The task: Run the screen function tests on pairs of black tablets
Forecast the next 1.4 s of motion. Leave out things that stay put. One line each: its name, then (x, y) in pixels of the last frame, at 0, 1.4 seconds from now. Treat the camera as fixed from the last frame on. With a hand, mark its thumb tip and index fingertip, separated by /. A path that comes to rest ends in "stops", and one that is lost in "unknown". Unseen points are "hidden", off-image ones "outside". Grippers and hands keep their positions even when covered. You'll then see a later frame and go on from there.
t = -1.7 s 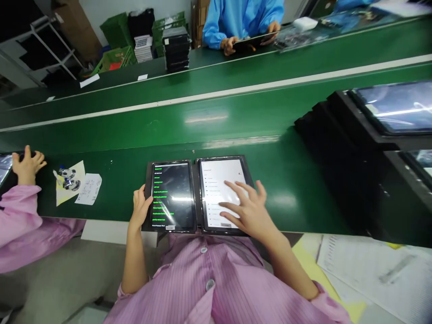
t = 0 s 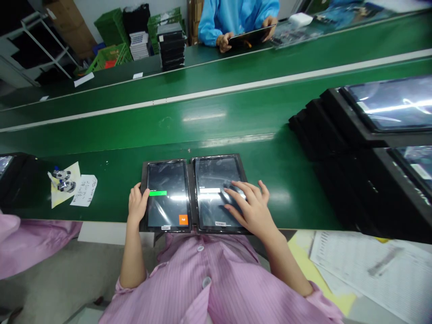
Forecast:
left hand: (145, 189)/(142, 184) (195, 188)/(194, 168)
right hand: (226, 201)/(224, 191) (229, 170)/(221, 163)

